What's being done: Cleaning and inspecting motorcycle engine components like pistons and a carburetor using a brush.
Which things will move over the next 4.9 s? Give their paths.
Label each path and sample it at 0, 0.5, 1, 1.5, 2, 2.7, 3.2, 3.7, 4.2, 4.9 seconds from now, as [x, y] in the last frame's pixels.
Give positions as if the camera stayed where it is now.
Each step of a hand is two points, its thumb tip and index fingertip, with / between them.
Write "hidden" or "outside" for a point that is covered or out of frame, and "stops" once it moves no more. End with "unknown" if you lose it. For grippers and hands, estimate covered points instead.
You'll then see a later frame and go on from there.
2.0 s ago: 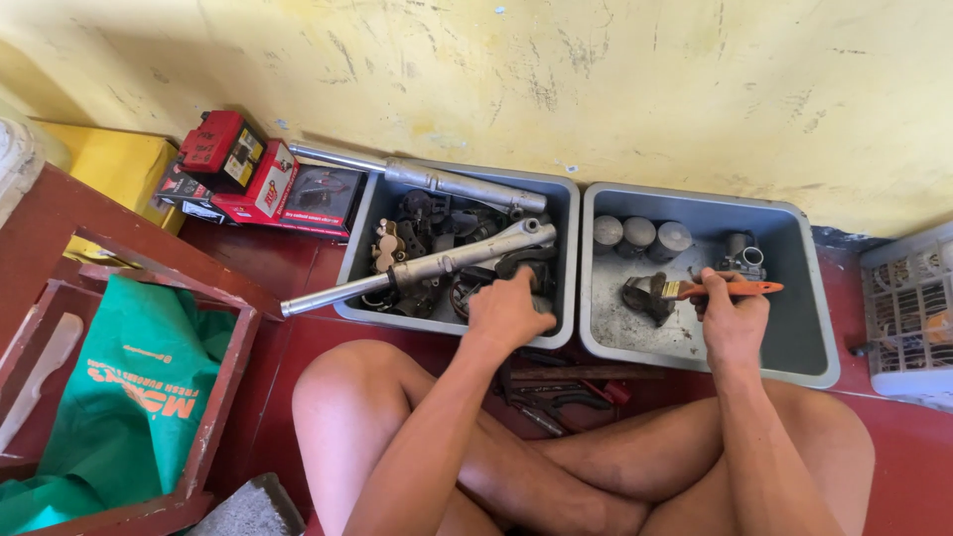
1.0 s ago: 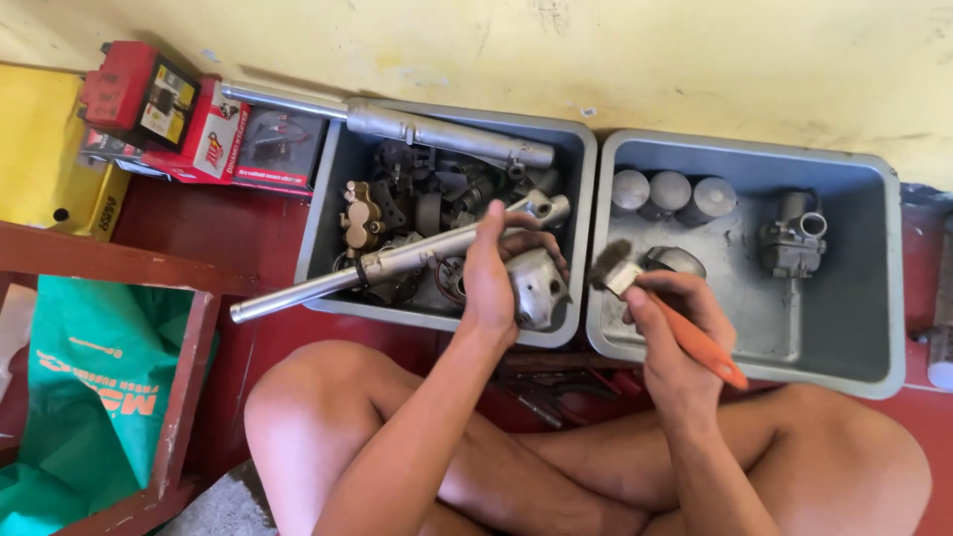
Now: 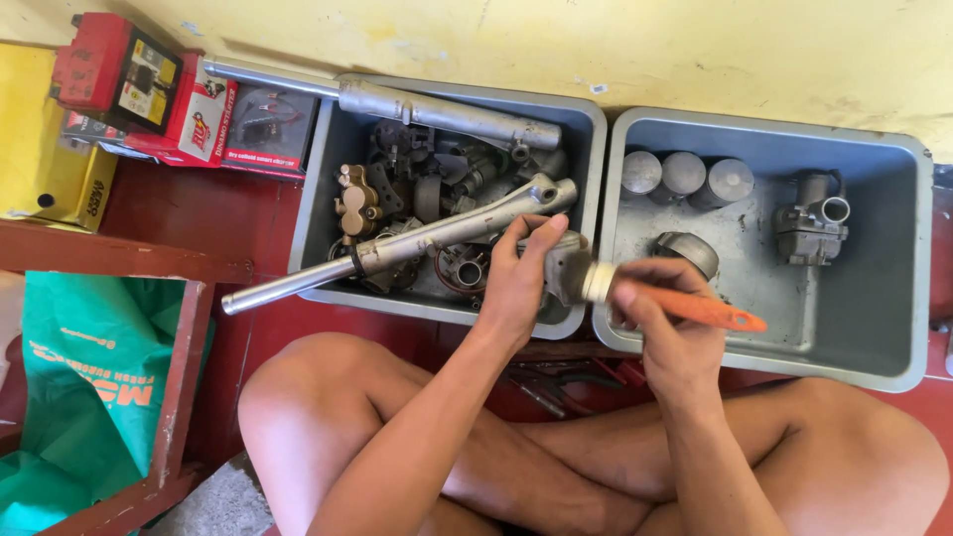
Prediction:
orange-handled paintbrush: [658, 299] [661, 289] [626, 294] [619, 297] [690, 305] [710, 287] [692, 339] [702, 351] [713, 339] [726, 318]
silver metal piston: [563, 266] [564, 252] [551, 242] [556, 249] [563, 245] [615, 299] [608, 298] [609, 305] [616, 307] [607, 298]
left hand: [567, 219]/[565, 230] [542, 206]/[561, 216] [525, 203]/[557, 218] [544, 211]/[522, 228] [599, 265]/[547, 187] [621, 330]/[606, 204] [622, 327]/[597, 208] [627, 329]/[592, 217] [627, 327]/[602, 225] [629, 326]/[585, 207]
right hand: [619, 288]/[625, 270] [627, 281]/[640, 264] [577, 286]/[597, 269] [568, 291]/[581, 279] [640, 291]/[654, 282] [621, 289]/[644, 271] [611, 323]/[624, 304] [628, 319]/[626, 319] [638, 303]/[639, 304] [652, 308]/[657, 308]

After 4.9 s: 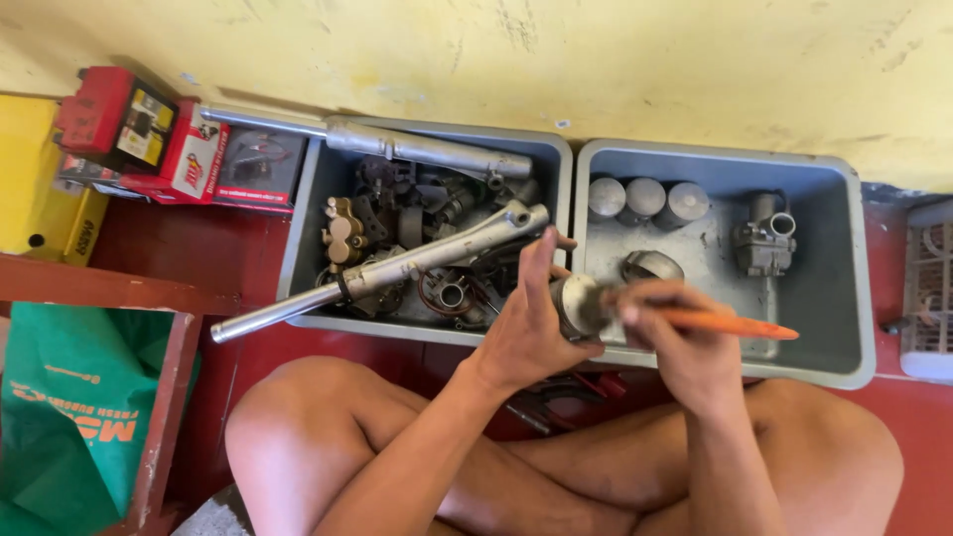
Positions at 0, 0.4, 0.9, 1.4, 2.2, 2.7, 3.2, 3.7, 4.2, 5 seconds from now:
orange-handled paintbrush: [685, 319] [681, 309] [673, 272] [625, 321] [635, 312] [714, 300] [658, 305] [672, 320] [758, 447] [831, 408]
silver metal piston: [578, 305] [572, 294] [539, 260] [556, 286] [552, 286] [564, 284] [544, 262] [560, 265] [560, 287] [640, 341]
left hand: [601, 332]/[551, 222] [594, 325]/[539, 209] [517, 229]/[520, 233] [538, 249]/[563, 265] [536, 257]/[567, 267] [556, 255]/[563, 261] [524, 238]/[543, 263] [549, 242]/[552, 252] [618, 333]/[540, 265] [658, 385]/[664, 305]
right hand: [620, 313]/[624, 313] [624, 292]/[628, 288] [625, 281]/[640, 263] [583, 309]/[595, 296] [596, 311]/[605, 294] [688, 288]/[693, 286] [615, 301]/[625, 287] [639, 308]/[643, 294] [700, 425]/[716, 409] [752, 412]/[751, 420]

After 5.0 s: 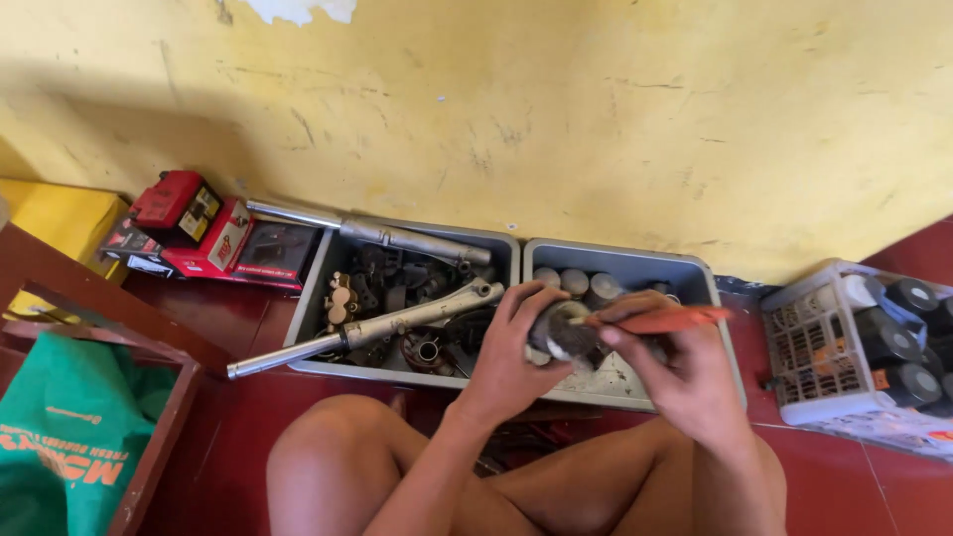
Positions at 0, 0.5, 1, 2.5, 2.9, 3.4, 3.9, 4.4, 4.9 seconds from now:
orange-handled paintbrush: [640, 323] [614, 297] [604, 318] [629, 294] [619, 288] [615, 290] [521, 349] [482, 400] [516, 346]
silver metal piston: [558, 331] [504, 288] [588, 322] [635, 291] stops
silver motorcycle fork tube: [372, 328] [372, 328] [372, 328] [377, 323] [376, 342] [382, 336] [384, 310] stops
left hand: [571, 358]/[567, 299] [522, 311]/[499, 264] [568, 348]/[552, 297] [469, 303]/[438, 290] [459, 323]/[443, 306] [469, 314]/[455, 302] [356, 235]/[355, 229] [292, 259]/[291, 256] [362, 268]/[347, 269]
right hand: [607, 333]/[608, 339] [596, 300]/[601, 303] [586, 343]/[594, 311] [624, 297]/[613, 286] [607, 284]/[597, 279] [601, 280]/[592, 275] [494, 375]/[503, 323] [489, 399]/[473, 376] [488, 353]/[481, 340]

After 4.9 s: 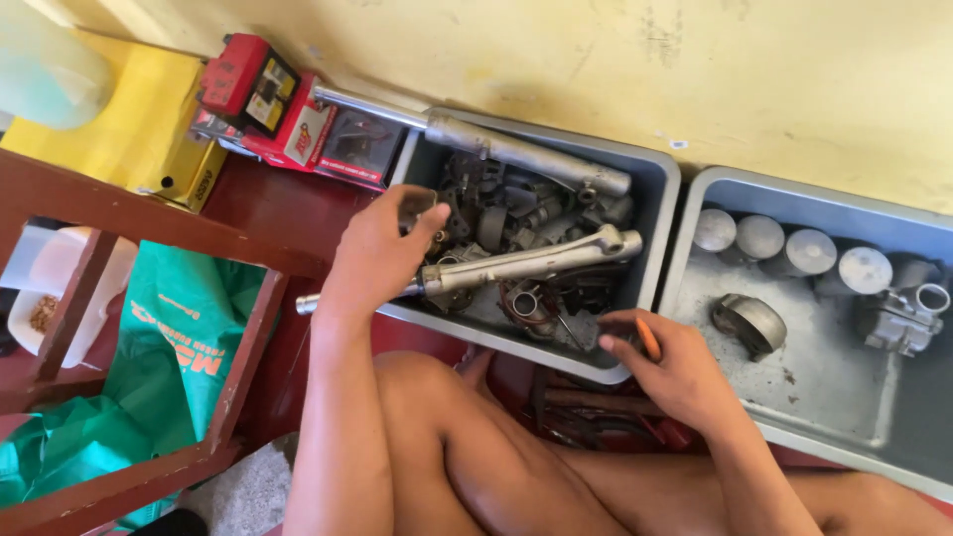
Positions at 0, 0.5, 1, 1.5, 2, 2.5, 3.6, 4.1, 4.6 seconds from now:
orange-handled paintbrush: [649, 341] [664, 332] [666, 328] [660, 328] [661, 332] [662, 329] [707, 331] [665, 313] hidden
silver motorcycle fork tube: [474, 274] [472, 259] [483, 202] [516, 226] stops
grimy grey carburetor: hidden hidden [519, 239] [519, 239] [519, 239] [522, 239] [530, 254] [545, 224] [623, 260]
left hand: [449, 209]/[433, 200] [476, 276]/[463, 251] [469, 209]/[472, 182] [545, 313]/[514, 295] [511, 238]/[490, 229] [538, 260]/[506, 234] [539, 272]/[519, 247] [520, 224]/[514, 207] [588, 229]/[618, 257]
right hand: [606, 342]/[600, 319] [625, 330]/[612, 316] [624, 331]/[614, 315] [625, 330]/[616, 313] [622, 328]/[616, 310] [625, 331]/[614, 309] [658, 317]/[645, 307] [635, 302]/[638, 293] [602, 343]/[684, 241]

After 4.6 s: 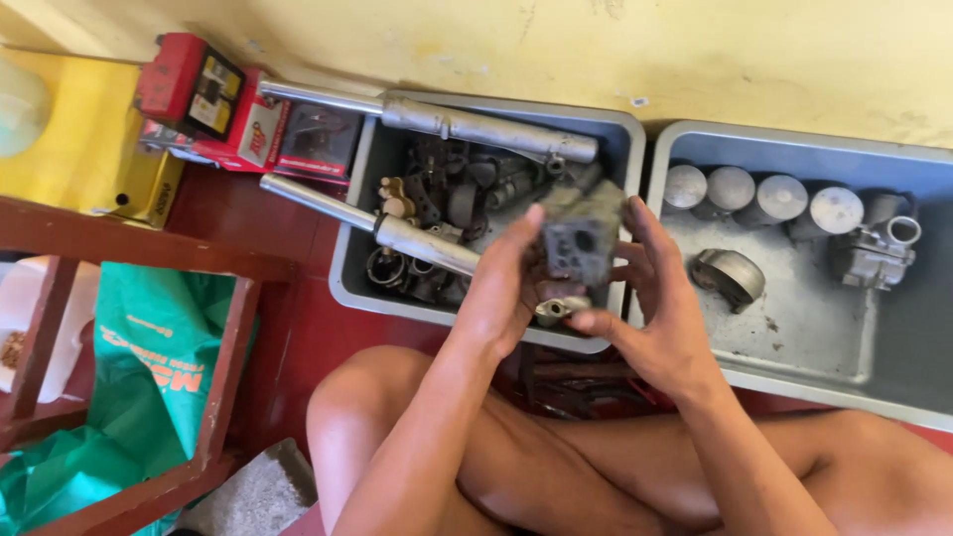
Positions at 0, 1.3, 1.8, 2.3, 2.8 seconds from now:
orange-handled paintbrush: hidden [598, 301] [673, 276] [650, 300] [624, 295]
grimy grey carburetor: [579, 231] [515, 217] [598, 261] [557, 246] [563, 231]
left hand: [539, 204]/[574, 229] [469, 188]/[503, 178] [563, 223]/[591, 238] [507, 217]/[536, 224] [519, 200]/[569, 212]
right hand: [566, 318]/[636, 205] [609, 291]/[615, 290] [697, 265]/[676, 257] [659, 294]/[644, 300] [608, 304]/[620, 289]

